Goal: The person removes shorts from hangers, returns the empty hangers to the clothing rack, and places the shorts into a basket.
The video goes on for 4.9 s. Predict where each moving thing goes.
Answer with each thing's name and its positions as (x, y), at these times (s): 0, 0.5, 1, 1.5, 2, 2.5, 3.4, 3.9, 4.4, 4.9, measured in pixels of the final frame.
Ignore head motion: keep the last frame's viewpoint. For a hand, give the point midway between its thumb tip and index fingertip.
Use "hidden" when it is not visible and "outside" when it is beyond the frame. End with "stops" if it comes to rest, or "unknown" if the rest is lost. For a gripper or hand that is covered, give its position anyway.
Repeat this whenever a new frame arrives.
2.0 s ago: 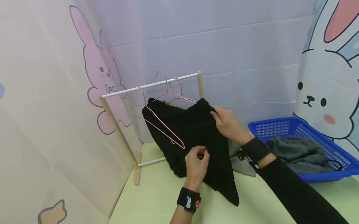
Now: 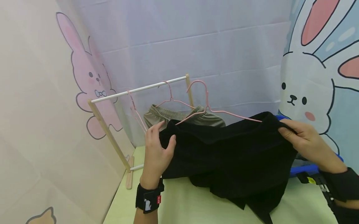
black shorts: (230, 156) (230, 164) (230, 166) (231, 167) (227, 175) (215, 181) (210, 182) (211, 182) (210, 184) (204, 181)
pink wire hanger: (210, 117) (212, 124) (213, 127) (215, 128) (207, 135) (195, 141) (192, 143) (194, 141) (196, 142) (196, 142)
left hand: (170, 130) (174, 141) (175, 144) (176, 145) (180, 144) (184, 143) (181, 143) (181, 143) (185, 144) (186, 144)
right hand: (277, 130) (276, 133) (267, 134) (269, 135) (259, 137) (241, 142) (256, 144) (265, 159) (269, 170) (263, 135)

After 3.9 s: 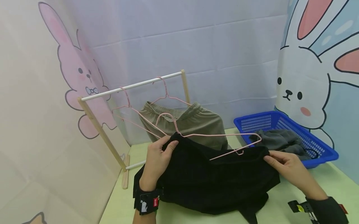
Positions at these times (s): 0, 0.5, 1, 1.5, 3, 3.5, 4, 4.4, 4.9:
black shorts: (209, 180) (208, 183) (202, 181) (203, 182) (197, 185) (197, 184) (202, 190) (204, 192) (204, 194)
pink wire hanger: (191, 139) (193, 141) (194, 141) (196, 142) (241, 134) (249, 123) (258, 111) (218, 101) (181, 98)
left hand: (177, 142) (182, 143) (183, 143) (186, 143) (178, 145) (180, 146) (192, 152) (193, 167) (186, 179)
right hand: (263, 156) (266, 167) (261, 132) (243, 144) (299, 134) unknown

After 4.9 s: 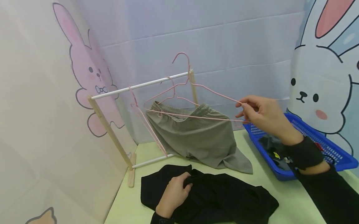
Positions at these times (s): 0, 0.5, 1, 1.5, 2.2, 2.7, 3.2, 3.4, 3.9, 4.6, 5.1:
black shorts: (210, 197) (210, 196) (208, 195) (208, 195) (208, 196) (209, 198) (208, 198) (207, 198) (206, 198) (208, 195) (218, 196)
pink wire hanger: (190, 98) (167, 102) (166, 107) (164, 112) stops
left hand: (193, 181) (192, 184) (191, 185) (191, 185) (191, 185) (192, 183) (187, 182) (184, 185) (178, 190) (192, 194) (211, 196)
right hand: (238, 107) (205, 105) (198, 110) (195, 117) (195, 120) (210, 120) (238, 155) (239, 175) (240, 197) (231, 194) (226, 190)

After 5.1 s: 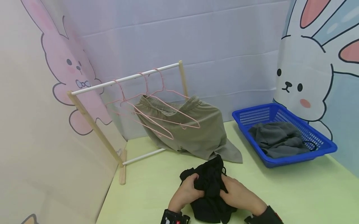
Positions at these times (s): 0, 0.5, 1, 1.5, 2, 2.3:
black shorts: (210, 188) (214, 187) (222, 182) (248, 141) (267, 107) hidden
left hand: (204, 189) (212, 184) (223, 183) (246, 144) (260, 102) unknown
right hand: (217, 182) (220, 185) (227, 181) (251, 147) (265, 111) unknown

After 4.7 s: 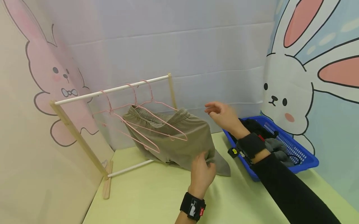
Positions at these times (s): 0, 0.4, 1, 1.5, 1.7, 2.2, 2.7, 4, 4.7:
khaki shorts: (175, 138) (175, 137) (175, 136) (173, 135) (173, 135) (173, 136) (174, 137) (192, 139) (225, 156)
pink wire hanger: (154, 108) (154, 108) (154, 108) (154, 107) (154, 107) (154, 107) (153, 107) (176, 100) (211, 114)
left hand: (207, 156) (196, 155) (193, 151) (190, 154) (187, 154) (187, 156) (186, 156) (209, 163) (234, 185)
right hand: (208, 109) (190, 114) (188, 118) (191, 120) (193, 121) (194, 121) (194, 120) (221, 115) (263, 134)

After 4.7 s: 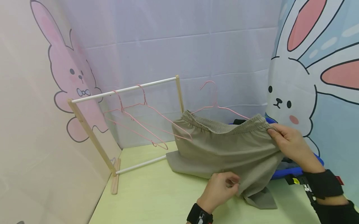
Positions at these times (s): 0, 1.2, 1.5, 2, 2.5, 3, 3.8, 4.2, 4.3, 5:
khaki shorts: (230, 152) (265, 173) (249, 174) (223, 174) (205, 178) (204, 178) (200, 184) (198, 187) stops
pink wire hanger: (217, 113) (250, 127) (231, 128) (205, 127) (184, 132) (186, 133) (179, 138) (176, 141) (176, 141) (173, 145)
left hand: (238, 182) (200, 140) (188, 143) (162, 146) (142, 151) (148, 150) (160, 148) (168, 144) (168, 144) (164, 149)
right hand: (267, 133) (314, 137) (293, 136) (260, 137) (237, 134) (235, 135) (227, 138) (222, 142) (221, 142) (239, 145)

